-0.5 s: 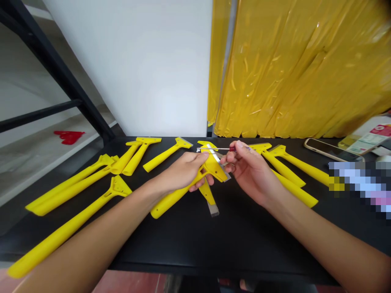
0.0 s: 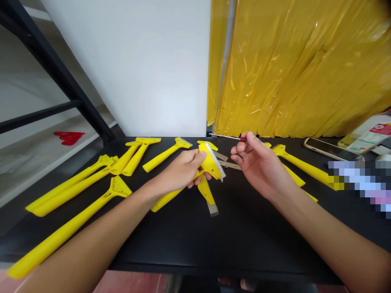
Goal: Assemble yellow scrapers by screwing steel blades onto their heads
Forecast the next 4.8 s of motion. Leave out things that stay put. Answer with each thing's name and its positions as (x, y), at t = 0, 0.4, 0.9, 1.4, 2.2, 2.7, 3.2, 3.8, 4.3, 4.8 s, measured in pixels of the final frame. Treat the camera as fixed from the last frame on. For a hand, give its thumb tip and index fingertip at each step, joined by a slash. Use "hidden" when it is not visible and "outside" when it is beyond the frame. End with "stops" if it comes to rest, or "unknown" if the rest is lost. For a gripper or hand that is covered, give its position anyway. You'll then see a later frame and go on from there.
yellow scraper with steel blade: (191, 176) (188, 176) (187, 175) (193, 162) (201, 164) (204, 169) (198, 176) (194, 169) (195, 161) (201, 161)
small dark-handled screwdriver: (243, 139) (284, 145) (252, 236) (273, 165) (250, 169) (246, 167) (238, 164) (256, 155) (252, 159) (253, 161)
small steel screw: (211, 135) (237, 228) (234, 232) hidden hidden hidden hidden hidden hidden hidden
left hand: (211, 153)/(211, 168) (205, 153)/(207, 169) (204, 151)/(203, 163) (206, 152)/(202, 158) (221, 179)/(225, 164) (223, 180)/(219, 154) (219, 170)/(220, 167) (212, 160)/(214, 155) (212, 161)/(218, 157) (216, 171)/(229, 169)
right hand: (247, 133)/(243, 141) (283, 123)/(274, 142) (241, 239)/(236, 238) (242, 172)/(243, 176) (227, 161)/(236, 166) (221, 163)/(224, 166) (218, 170)/(217, 172) (237, 148)/(239, 151) (235, 151)/(229, 152) (233, 153)/(238, 165)

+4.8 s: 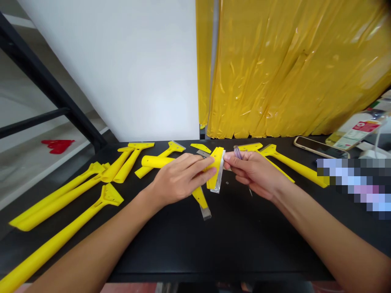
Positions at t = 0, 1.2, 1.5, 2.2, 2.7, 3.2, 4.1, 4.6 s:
right hand: (222, 157)/(228, 168) (221, 165)/(228, 175) (221, 167)/(229, 176) (219, 164)/(228, 177) (219, 161)/(227, 174) stops

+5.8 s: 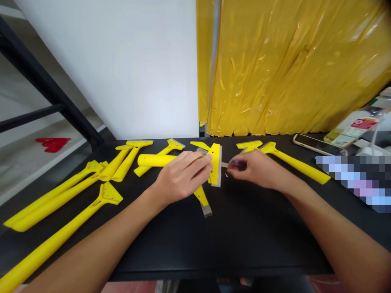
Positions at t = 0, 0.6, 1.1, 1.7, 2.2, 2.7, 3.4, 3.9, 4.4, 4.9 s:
yellow scraper with steel blade: (187, 163) (196, 171) (198, 173) (196, 171) (194, 168) (184, 160) (181, 160) (180, 160) (178, 159) (184, 162)
small dark-handled screwdriver: (239, 164) (244, 164) (244, 160) (244, 166) (247, 158) (246, 139) (239, 151) (236, 151) (241, 143) (262, 136)
small steel screw: hidden hidden hidden hidden hidden hidden (220, 167) (218, 168) (215, 158) (220, 148)
left hand: (208, 171)/(213, 170) (217, 185)/(218, 185) (222, 191)/(221, 190) (218, 185)/(219, 186) (213, 179)/(218, 179) (200, 163)/(206, 161) (196, 160)/(203, 160) (196, 160)/(202, 160) (196, 154)/(195, 153) (195, 165)/(203, 163)
right hand: (231, 171)/(232, 174) (228, 167)/(224, 168) (227, 172)/(224, 162) (228, 168)/(221, 169) (233, 163)/(222, 155) (243, 144)/(234, 142) (238, 140)/(238, 147) (235, 142)/(235, 149) (249, 134)/(245, 138) (278, 126)/(272, 126)

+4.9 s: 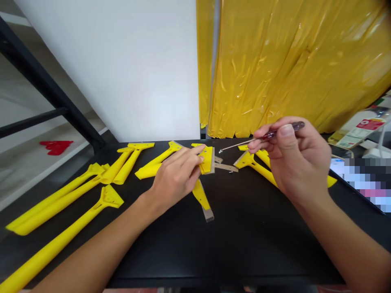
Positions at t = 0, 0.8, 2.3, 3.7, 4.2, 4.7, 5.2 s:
yellow scraper with steel blade: (185, 164) (188, 181) (186, 186) (182, 160) stops
small dark-handled screwdriver: (264, 138) (264, 143) (244, 159) (228, 163) stops
small steel screw: (221, 151) (215, 158) (202, 169) hidden hidden hidden hidden
left hand: (196, 168)/(204, 166) (208, 162)/(202, 160) (207, 165)/(204, 165) (196, 157)/(184, 160) stops
right hand: (281, 128)/(274, 128) (278, 138)/(273, 136) (244, 161)/(245, 154) (226, 162)/(231, 172) (225, 161)/(229, 171) (223, 162)/(226, 167) (221, 164)/(226, 166)

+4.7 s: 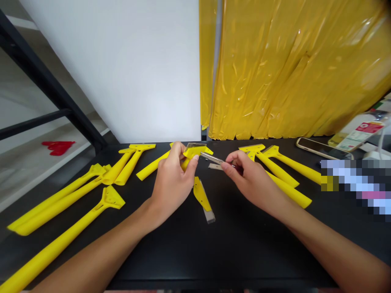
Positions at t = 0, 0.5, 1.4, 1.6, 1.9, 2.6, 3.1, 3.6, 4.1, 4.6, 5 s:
right hand: (225, 164)/(228, 168) (223, 166)/(228, 168) (225, 165)/(229, 170) (228, 161)/(230, 175) (226, 162)/(230, 174) (223, 166)/(227, 172) (224, 166)/(228, 173) (223, 166)/(226, 172) (224, 164)/(222, 167) (225, 163)/(226, 167) (227, 159)/(229, 176)

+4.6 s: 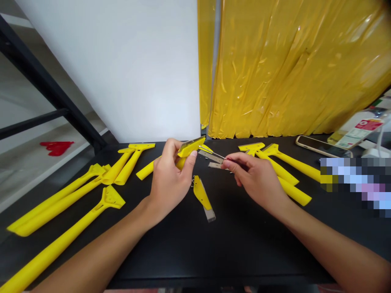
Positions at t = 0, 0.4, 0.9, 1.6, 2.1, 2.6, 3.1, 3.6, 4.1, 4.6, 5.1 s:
yellow scraper with steel blade: (181, 160) (182, 161) (174, 156) (207, 186) (212, 194) (199, 185) (198, 177) (192, 173) (192, 171) (194, 170) (195, 169)
small dark-handled screwdriver: (229, 161) (228, 164) (227, 167) (240, 153) (235, 158) (227, 163) (228, 161) (224, 172) (224, 169) (225, 168) (229, 168)
left hand: (195, 155)/(187, 154) (195, 157)/(187, 157) (188, 151)/(184, 151) (196, 163)/(200, 162) (195, 175)/(199, 178) (209, 167)/(211, 169) (199, 162)/(201, 166) (191, 160)/(195, 158) (213, 170)/(217, 174) (210, 175)/(221, 173) (210, 177)/(222, 172)
right hand: (224, 162)/(225, 166) (226, 158)/(229, 175) (224, 160)/(226, 175) (225, 164)/(228, 169) (225, 168)/(231, 172) (220, 170)/(228, 178) (219, 170)/(225, 177) (212, 185)/(220, 187) (214, 180)/(221, 185) (216, 177)/(223, 183) (217, 175)/(224, 181)

